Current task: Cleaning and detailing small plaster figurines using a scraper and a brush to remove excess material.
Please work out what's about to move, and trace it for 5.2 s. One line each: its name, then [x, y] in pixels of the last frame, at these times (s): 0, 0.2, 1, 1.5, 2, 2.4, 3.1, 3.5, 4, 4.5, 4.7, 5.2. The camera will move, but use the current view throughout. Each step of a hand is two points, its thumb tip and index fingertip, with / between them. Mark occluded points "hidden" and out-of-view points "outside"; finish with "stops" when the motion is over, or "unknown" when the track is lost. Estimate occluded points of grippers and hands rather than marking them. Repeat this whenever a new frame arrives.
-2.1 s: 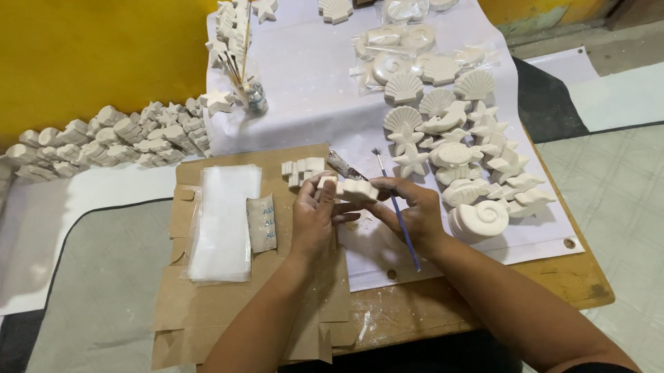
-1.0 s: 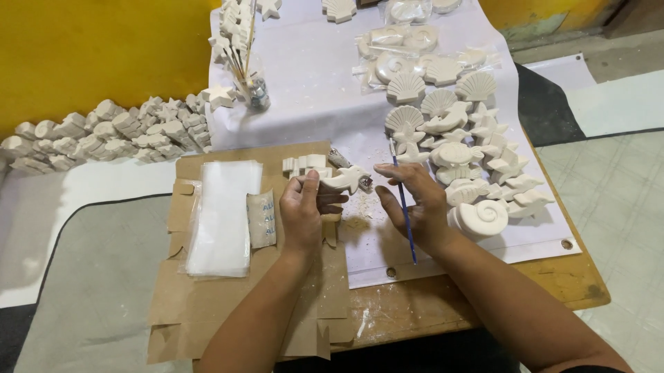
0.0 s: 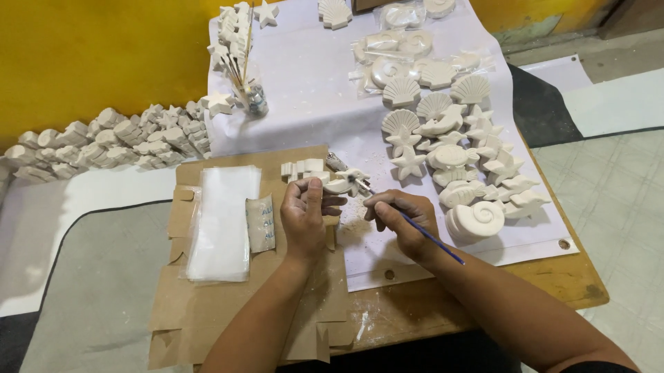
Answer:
white plaster dolphin figurine: [336, 183] [341, 183] [355, 194] [357, 193] [448, 129] [448, 115] [442, 122] stops
blue-handled paintbrush: [411, 222] [403, 233] [391, 208] [397, 207] [485, 155] [492, 110] [467, 157] [336, 233] [310, 231] hidden hidden hidden
white plaster dolphin figurine: [299, 177] [299, 177] [299, 177] [299, 177] [299, 177] [299, 177] [299, 177] [297, 172] [293, 164] [326, 184] [334, 179] [326, 163]
worn rolled sandpaper scraper: [347, 171] [347, 171] [347, 171] [347, 171] [347, 171] [347, 171] [347, 171] [347, 171] [349, 171] [370, 169] [376, 172] [368, 182]
left hand: [316, 180]/[322, 184] [317, 182]/[323, 185] [340, 189]/[346, 190] [334, 186]/[342, 186] [318, 181]/[325, 171] [302, 171]/[303, 163] [332, 189]/[314, 165] [315, 179]/[303, 165] [279, 164]/[282, 149] [298, 172]/[330, 165] [321, 174]/[335, 166] [320, 180]/[324, 165]
right hand: [379, 205]/[365, 208] [367, 223]/[354, 227] [362, 205]/[369, 179] [367, 205]/[375, 174] [442, 150]/[454, 115] [458, 123]/[461, 89] [428, 145]/[438, 109] [341, 221]/[336, 206] [351, 184]/[355, 166] [381, 176]/[379, 162] [381, 180]/[373, 168] [360, 198]/[358, 190]

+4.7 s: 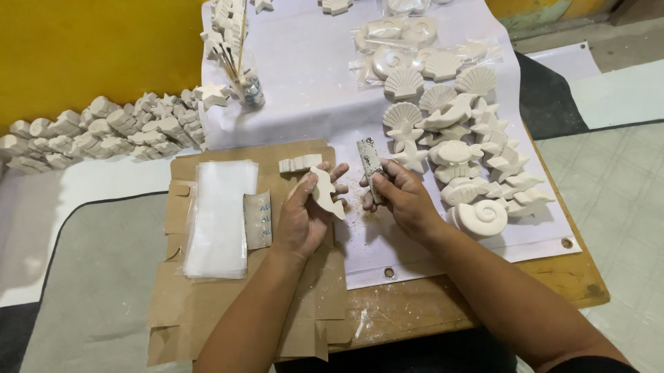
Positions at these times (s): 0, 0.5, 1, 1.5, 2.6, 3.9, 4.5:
worn rolled sandpaper scraper: [372, 169] [364, 180] [386, 184] [398, 175] [408, 182] [403, 170] [379, 179]
left hand: [314, 173]/[329, 164] [313, 181]/[318, 164] [306, 194]/[321, 171] [309, 198]/[325, 175] [300, 200]/[323, 173] [338, 215]/[328, 180] [340, 214]/[323, 184]
right hand: [377, 177]/[369, 164] [356, 196]/[353, 187] [358, 197]/[370, 203] [360, 191]/[371, 196] [373, 198]/[380, 196] [403, 167]/[387, 169] [382, 188]/[371, 191]

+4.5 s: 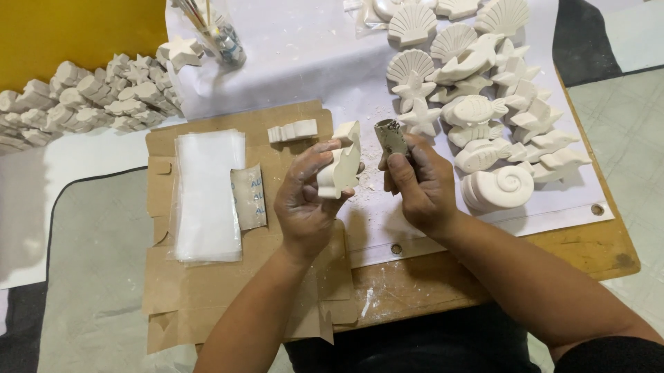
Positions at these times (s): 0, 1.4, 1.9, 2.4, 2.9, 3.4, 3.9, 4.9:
white plaster dolphin figurine: [341, 163] [352, 163] [315, 150] [315, 152] [345, 163] [358, 172] [363, 176] [365, 179]
worn rolled sandpaper scraper: [394, 145] [401, 139] [377, 146] [381, 148] [394, 146] [387, 149] [391, 146] [393, 145]
left hand: [349, 191]/[326, 155] [371, 194]/[343, 163] [337, 175]/[300, 154] [338, 177]/[300, 157] [365, 193]/[334, 163] [370, 198]/[351, 164] [371, 199]/[358, 167] [371, 202]/[360, 170]
right hand: [398, 156]/[384, 159] [408, 135]/[403, 125] [388, 144]/[381, 147] [376, 163]/[380, 172] [383, 163]/[384, 147] [386, 163]/[387, 141] [389, 159]/[390, 143] [388, 158]/[391, 143]

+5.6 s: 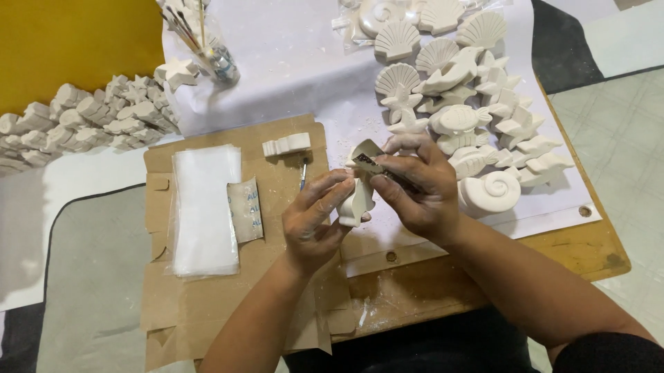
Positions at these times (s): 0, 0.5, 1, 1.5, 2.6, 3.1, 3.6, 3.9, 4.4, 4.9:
worn rolled sandpaper scraper: [379, 166] [380, 166] [382, 163] [383, 161] [375, 175] [373, 176] [374, 172] [369, 183] stops
left hand: [361, 210]/[350, 183] [363, 209]/[351, 182] [365, 211]/[352, 184] [367, 214]/[352, 183] [363, 214]/[344, 183] [361, 211]/[338, 182] [363, 212]/[337, 190] stops
right hand: [373, 177]/[376, 159] [374, 175]/[377, 156] [377, 176]/[380, 157] [379, 173]/[383, 155] [373, 187]/[371, 175] [373, 189]/[369, 178] [375, 182]/[373, 172] [370, 193]/[366, 187] [374, 187]/[370, 180] [374, 192]/[370, 188]

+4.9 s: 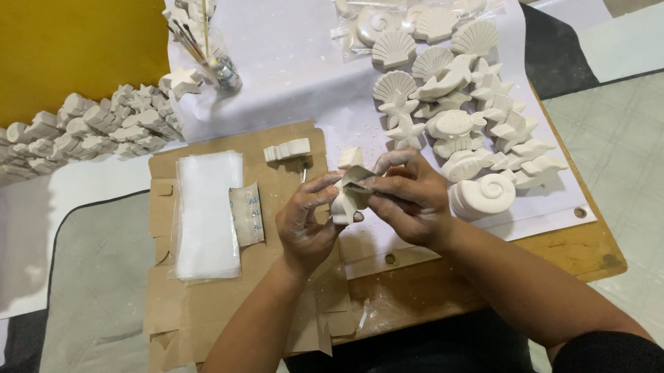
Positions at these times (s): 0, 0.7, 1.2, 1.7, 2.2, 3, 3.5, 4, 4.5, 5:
white plaster dolphin figurine: [348, 189] [347, 189] [345, 189] [346, 191] [346, 189] [336, 185] [330, 182] [331, 181] [334, 184] [337, 183]
worn rolled sandpaper scraper: [366, 183] [358, 197] [357, 198] [358, 213] [356, 214] [360, 186] [358, 188] [358, 199] [366, 172] [359, 201]
left hand: [356, 210]/[336, 192] [360, 209]/[341, 192] [360, 212]/[336, 192] [360, 213]/[337, 195] [355, 210]/[334, 191] [354, 211]/[326, 187] stops
right hand: [369, 193]/[365, 189] [364, 208]/[358, 204] [365, 207]/[359, 205] [364, 222]/[358, 221] [364, 221]/[358, 221] [365, 196]/[361, 192] [364, 199]/[359, 194] [362, 207]/[357, 203] [369, 184]/[365, 177] [363, 208]/[359, 204]

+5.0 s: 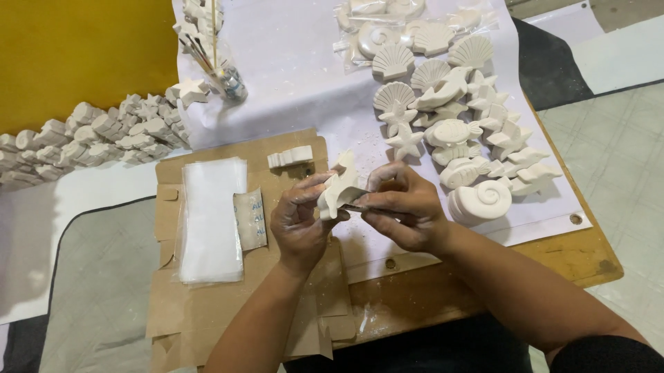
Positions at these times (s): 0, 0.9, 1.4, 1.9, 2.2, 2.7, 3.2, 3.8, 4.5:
white plaster dolphin figurine: [339, 186] [339, 188] [337, 191] [340, 190] [341, 192] [346, 193] [348, 193] stops
worn rolled sandpaper scraper: [360, 203] [374, 166] [364, 185] [378, 156] [379, 156] [383, 156] [388, 155] [378, 165] [372, 176]
left hand: [354, 212]/[326, 190] [339, 210]/[318, 186] [340, 213]/[320, 188] [336, 211]/[321, 185] [342, 212]/[326, 186] [353, 217]/[332, 192] [358, 220]/[336, 193] stops
right hand: [364, 210]/[360, 206] [378, 178]/[372, 171] [367, 196]/[363, 189] [380, 166]/[377, 157] [379, 166]/[377, 156] [381, 167]/[380, 156] [387, 166]/[388, 154] [378, 176]/[375, 166] [373, 186]/[370, 179]

